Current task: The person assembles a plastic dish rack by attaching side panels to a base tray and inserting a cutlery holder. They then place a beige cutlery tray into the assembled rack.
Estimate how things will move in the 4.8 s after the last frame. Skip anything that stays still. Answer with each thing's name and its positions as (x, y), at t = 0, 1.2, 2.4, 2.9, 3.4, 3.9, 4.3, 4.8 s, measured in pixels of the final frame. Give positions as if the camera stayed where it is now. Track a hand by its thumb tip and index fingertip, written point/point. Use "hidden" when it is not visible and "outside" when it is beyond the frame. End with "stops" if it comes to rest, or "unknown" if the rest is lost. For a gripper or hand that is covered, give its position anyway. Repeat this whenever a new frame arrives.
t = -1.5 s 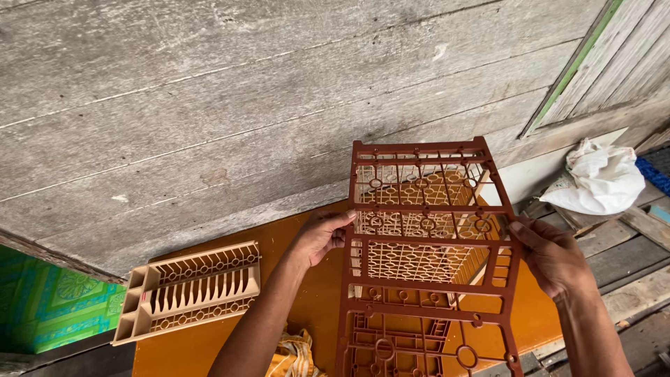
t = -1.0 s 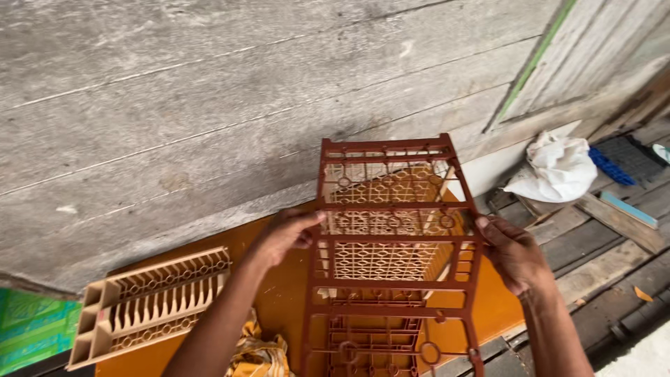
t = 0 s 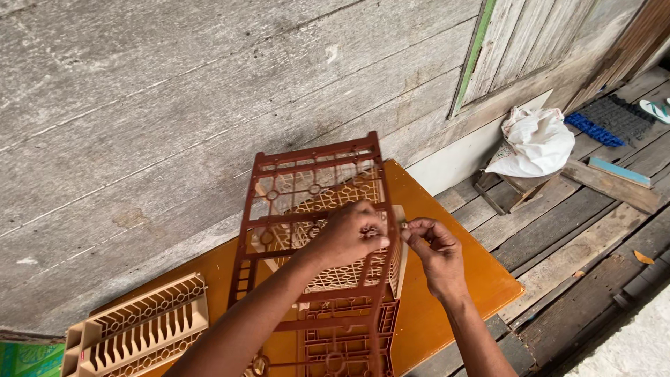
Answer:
maroon and beige plastic dish rack: (330, 260) (332, 264) (321, 255) (326, 257) (318, 268) (324, 268) stops
left hand: (387, 247)/(382, 238) (396, 248)/(385, 239) (391, 207)/(383, 175) (328, 190)/(330, 173) (241, 246)/(251, 241) (238, 255)/(244, 251) (253, 254)/(257, 249) (258, 253)/(267, 252)
right hand: (405, 240)/(406, 228) (400, 241)/(401, 229) (399, 218)/(391, 223) (397, 218)/(392, 223) (404, 212)/(404, 216) (410, 216)/(411, 215) stops

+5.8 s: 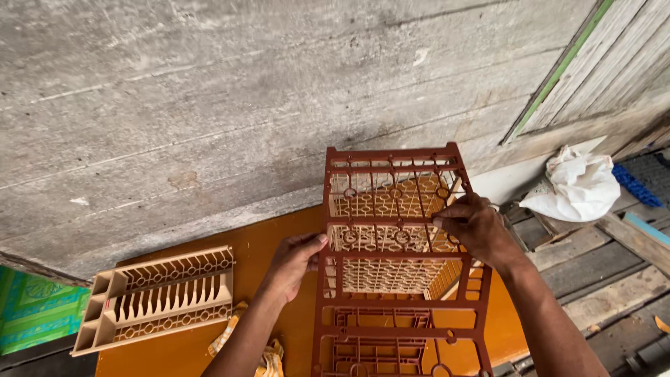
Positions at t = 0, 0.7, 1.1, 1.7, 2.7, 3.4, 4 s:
left hand: (325, 236)/(329, 238) (343, 219)/(338, 229) (342, 218)/(341, 224) (343, 216)/(343, 222) (379, 212)/(360, 187) (333, 200)/(333, 181) (319, 233)/(320, 244)
right hand: (434, 222)/(435, 218) (436, 224)/(438, 225) (451, 209)/(448, 199) (474, 214)/(466, 221) (451, 150)/(444, 164) (449, 158)/(438, 170) (481, 224)/(469, 223)

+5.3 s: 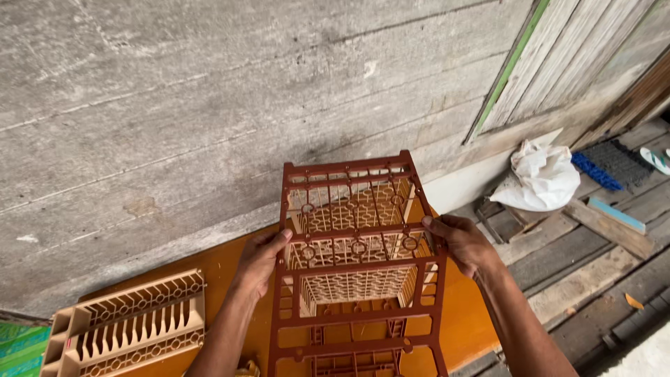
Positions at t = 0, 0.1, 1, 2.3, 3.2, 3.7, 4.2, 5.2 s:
maroon and beige plastic dish rack: (354, 272) (355, 274) (357, 267) (359, 272) (354, 276) (357, 270) (352, 262) (354, 243)
left hand: (291, 236)/(293, 243) (294, 235)/(292, 242) (399, 229)/(380, 230) (353, 230)/(347, 233) (351, 229)/(347, 224) (284, 285)/(291, 277) (300, 291)/(302, 275) (298, 253)/(293, 237)
right hand: (425, 217)/(432, 236) (425, 217)/(431, 236) (425, 211)/(420, 229) (440, 239)/(434, 231) (419, 215)/(422, 234) (444, 321)/(419, 272) (402, 294)/(402, 285) (411, 261)/(410, 263)

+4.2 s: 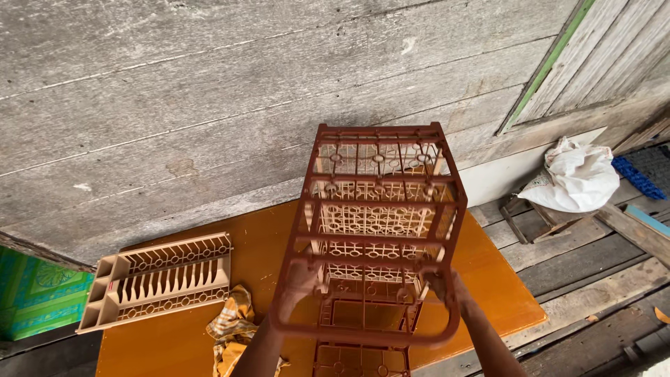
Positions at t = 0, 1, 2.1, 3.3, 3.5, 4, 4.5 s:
maroon and beige plastic dish rack: (374, 239) (378, 219) (381, 230) (393, 250) (391, 235) (383, 228) (377, 227)
left hand: (322, 260)/(325, 245) (323, 223)/(318, 209) (314, 239)/(323, 231) (317, 231)/(321, 220) (312, 211)/(323, 203) (314, 182)/(322, 184) (314, 181)/(316, 188)
right hand: (420, 275)/(421, 267) (434, 241)/(432, 244) (441, 256)/(439, 258) (501, 260)/(490, 257) (494, 227)/(485, 230) (473, 196)/(461, 198) (459, 194)/(451, 203)

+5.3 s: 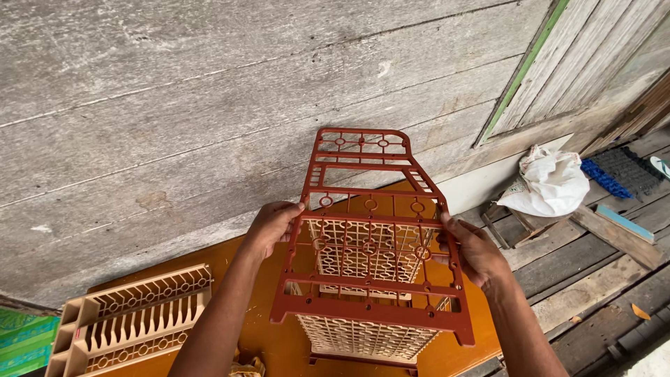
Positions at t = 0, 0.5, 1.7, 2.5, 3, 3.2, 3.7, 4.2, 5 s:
left hand: (301, 208)/(303, 216) (305, 200)/(306, 215) (286, 261)/(292, 273) (286, 275)/(294, 266) (314, 269)/(316, 256) (357, 274)/(354, 274) (356, 274)/(354, 272) (453, 251)/(447, 225) (350, 177)/(349, 179)
right hand: (449, 217)/(439, 228) (447, 212)/(439, 227) (458, 277)/(441, 284) (449, 283)/(437, 285) (451, 280)/(438, 279) (449, 278)/(436, 278) (464, 276)/(439, 281) (454, 266)/(447, 267) (461, 224)/(452, 229)

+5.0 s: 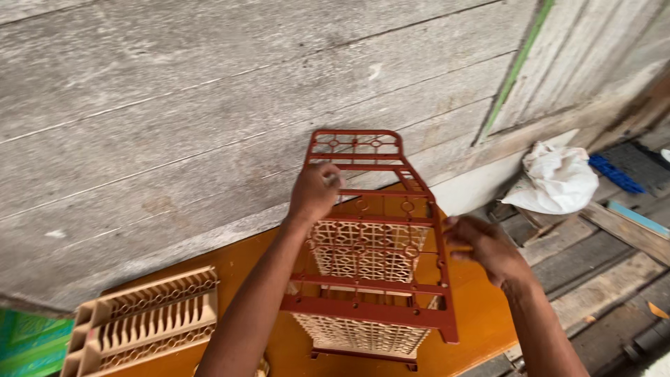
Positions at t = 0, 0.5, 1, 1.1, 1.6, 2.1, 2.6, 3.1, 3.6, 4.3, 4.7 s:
left hand: (343, 176)/(342, 178) (301, 192)/(302, 202) (301, 191)/(305, 202) (298, 194)/(303, 202) (307, 207)/(304, 218) (303, 208)/(306, 222) (302, 207)/(312, 211) (303, 197)/(304, 212) (305, 197)/(311, 211) (308, 209)/(306, 222) (306, 211)/(311, 223)
right hand: (452, 223)/(445, 227) (439, 203)/(430, 215) (438, 203)/(431, 209) (440, 201)/(432, 209) (433, 204)/(433, 206) (351, 229)/(350, 207) (330, 239)/(327, 220) (333, 243)/(327, 222) (333, 246)/(327, 226) (371, 224)/(376, 221) (371, 232)/(377, 229)

